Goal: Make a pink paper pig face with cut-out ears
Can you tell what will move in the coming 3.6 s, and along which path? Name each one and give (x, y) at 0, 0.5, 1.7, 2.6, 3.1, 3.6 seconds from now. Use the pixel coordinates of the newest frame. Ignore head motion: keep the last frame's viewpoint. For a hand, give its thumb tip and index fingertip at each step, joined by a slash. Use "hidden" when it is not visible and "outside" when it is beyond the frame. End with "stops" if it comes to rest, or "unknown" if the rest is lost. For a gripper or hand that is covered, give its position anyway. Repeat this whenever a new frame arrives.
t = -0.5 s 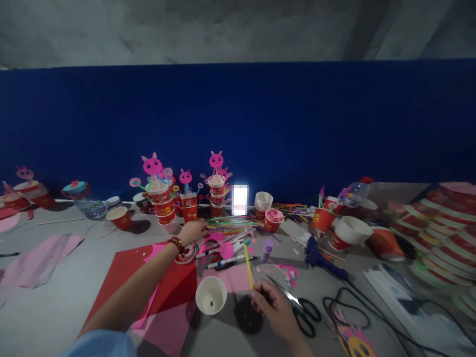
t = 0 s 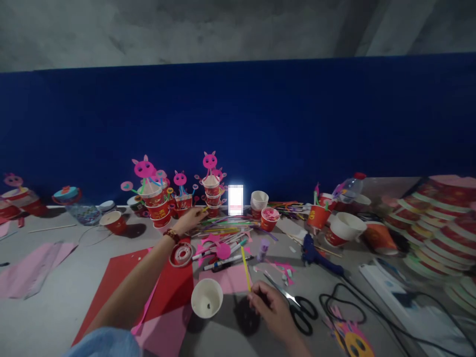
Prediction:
yellow straw: (204, 211) (192, 238) (183, 244) (234, 270) (228, 263) (237, 249)
yellow straw: (246, 270) (234, 259) hidden hidden hidden hidden
purple straw: hidden hidden hidden (241, 267) (226, 269) (241, 276)
left hand: (209, 212)/(206, 216) (193, 227)/(199, 227) (182, 231)/(188, 232) (239, 251)/(244, 251) (235, 246)/(247, 242) (226, 243)/(222, 227)
right hand: (247, 290)/(254, 305) (238, 271)/(242, 282) (211, 216)/(209, 214) (238, 260)/(240, 253) (232, 279)/(226, 272) (234, 259)/(239, 262)

